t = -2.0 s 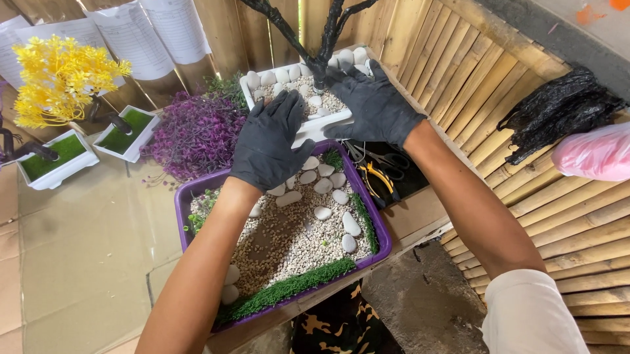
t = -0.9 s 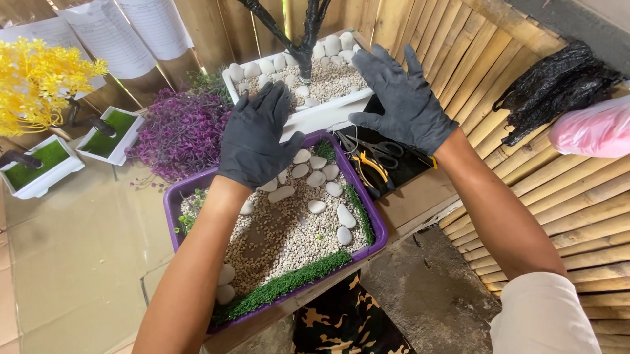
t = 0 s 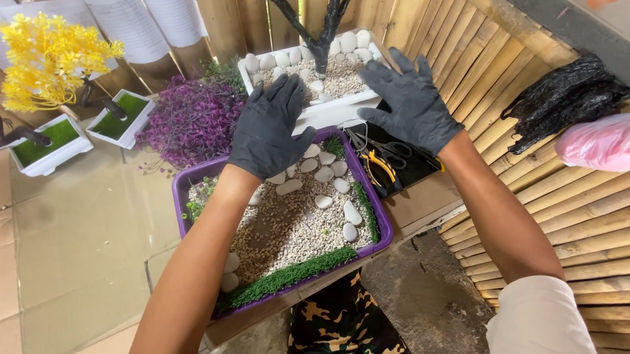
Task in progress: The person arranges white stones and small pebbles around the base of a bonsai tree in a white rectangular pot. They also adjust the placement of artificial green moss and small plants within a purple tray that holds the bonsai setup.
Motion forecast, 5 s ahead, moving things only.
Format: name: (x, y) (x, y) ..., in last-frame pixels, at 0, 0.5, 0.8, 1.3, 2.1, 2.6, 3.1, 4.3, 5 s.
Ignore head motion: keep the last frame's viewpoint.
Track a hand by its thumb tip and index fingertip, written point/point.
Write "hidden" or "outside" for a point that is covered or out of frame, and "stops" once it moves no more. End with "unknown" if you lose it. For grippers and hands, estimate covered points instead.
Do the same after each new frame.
handful of small beige pebbles: hidden hidden hidden hidden (312, 206) (308, 187) (346, 121) hidden hidden
left hand: (318, 128)/(304, 86) (318, 129)/(304, 86) (317, 129)/(303, 88) (300, 119)/(297, 87) (310, 131)/(301, 92) (306, 128)/(303, 103) (305, 129)/(302, 99) stops
right hand: (360, 114)/(358, 67) (311, 244)/(276, 236) (289, 254)/(259, 253) (260, 253)/(256, 259) (304, 217)/(296, 217) (305, 197)/(304, 192) (345, 128)/(335, 128) (372, 47)/(363, 45) (376, 52)/(368, 53)

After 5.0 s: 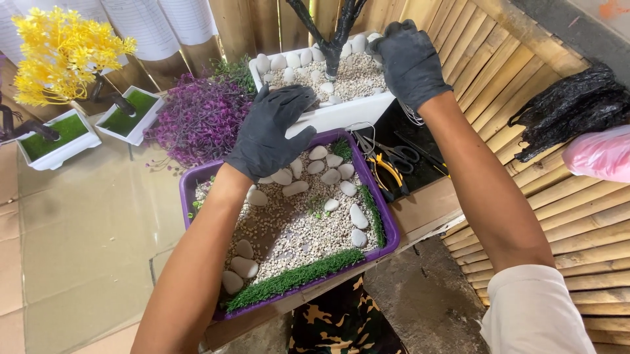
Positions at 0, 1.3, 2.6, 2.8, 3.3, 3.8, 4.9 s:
handful of small beige pebbles: hidden hidden hidden (304, 235) (328, 199) (381, 56) hidden
left hand: (316, 128)/(314, 98) (315, 128)/(314, 98) (316, 128)/(312, 97) (316, 128)/(313, 96) (321, 133)/(315, 97) (317, 127)/(315, 97) (322, 125)/(324, 88)
right hand: (386, 56)/(378, 57) (384, 57)/(371, 46) (337, 223)/(305, 233) (331, 236)/(319, 244) (323, 211)/(315, 203) (379, 60)/(378, 57) (396, 45)/(389, 41)

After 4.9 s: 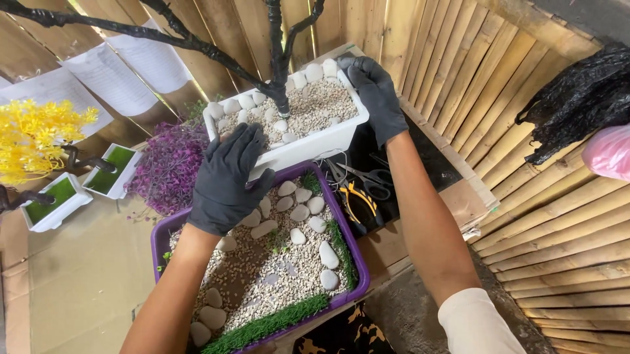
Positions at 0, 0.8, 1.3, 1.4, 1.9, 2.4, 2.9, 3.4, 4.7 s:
left hand: (272, 168)/(264, 133) (366, 133)/(338, 79) (365, 105)/(334, 47) (365, 117)/(335, 76) (369, 125)/(346, 84) (371, 109)/(341, 62) (362, 110)/(338, 67) (364, 114)/(344, 84) (366, 107)/(338, 69)
right hand: (350, 68)/(343, 65) (343, 78)/(348, 74) (345, 84)/(342, 72) (337, 81)/(342, 73) (339, 82)/(342, 77) (353, 84)/(346, 77) (336, 90)/(339, 84) (339, 88)/(340, 81) (336, 95)/(336, 81)

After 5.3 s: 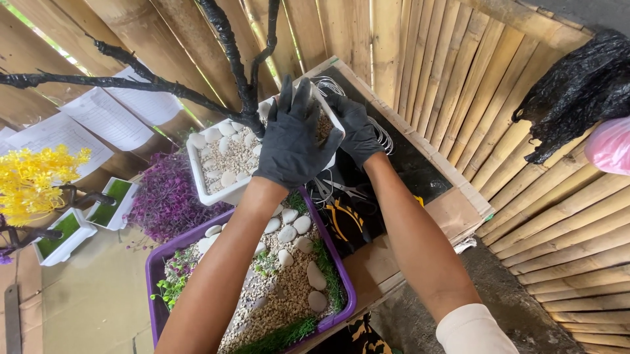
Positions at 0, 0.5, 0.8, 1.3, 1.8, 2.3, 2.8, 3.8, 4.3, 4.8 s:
left hand: (343, 137)/(320, 106) (343, 144)/(319, 106) (344, 155)/(318, 109) (342, 151)/(320, 111) (340, 156)/(325, 113) (341, 155)/(301, 96) (338, 145)/(310, 85) (336, 155)/(319, 101) (330, 150)/(324, 111) (328, 157)/(321, 114)

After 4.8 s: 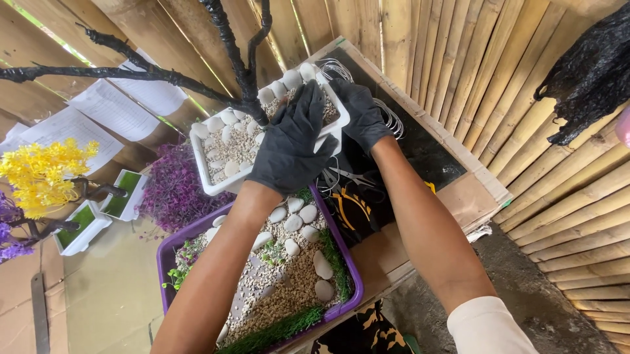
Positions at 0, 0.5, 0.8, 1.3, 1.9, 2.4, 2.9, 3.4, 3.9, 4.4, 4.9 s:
left hand: (333, 139)/(324, 94) (326, 141)/(324, 96) (328, 144)/(320, 98) (329, 146)/(320, 102) (347, 147)/(321, 89) (343, 146)/(313, 89) (342, 133)/(318, 78) (344, 134)/(315, 83) (348, 156)/(320, 103) (313, 180)/(291, 129) (263, 180)/(249, 140)
right hand: (319, 100)/(321, 83) (319, 102)/(318, 86) (321, 97)/(319, 86) (321, 100)/(320, 78) (320, 97)/(321, 77) (319, 102)/(322, 76) (320, 110)/(326, 78) (320, 116)/(327, 78) (326, 126)/(329, 82) (328, 106)/(329, 78) (323, 99)/(325, 80)

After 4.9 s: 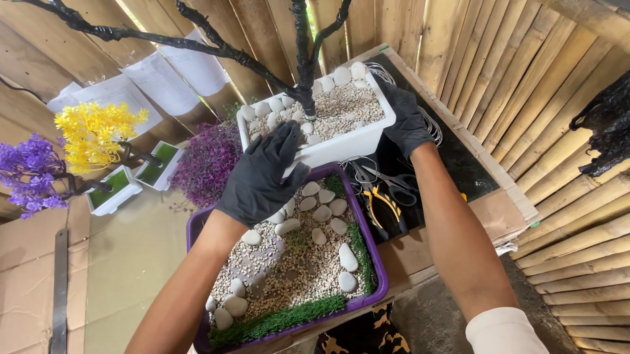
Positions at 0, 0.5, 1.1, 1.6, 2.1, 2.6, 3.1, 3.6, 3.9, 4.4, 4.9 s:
left hand: (305, 166)/(300, 127) (303, 165)/(291, 119) (304, 163)/(285, 112) (288, 162)/(266, 124) (300, 155)/(287, 111) (292, 158)/(289, 113) (283, 161)/(278, 128) (284, 165)/(263, 133) (277, 159)/(260, 147) (270, 161)/(261, 149) (273, 162)/(252, 147)
right hand: (366, 101)/(369, 83) (378, 94)/(377, 81) (370, 107)/(374, 87) (370, 101)/(371, 86) (372, 98)/(370, 88) (373, 99)/(370, 91) (368, 97)/(365, 90) (374, 95)/(372, 98) (375, 96)/(374, 98) (379, 101)/(378, 102) (382, 98)/(382, 98)

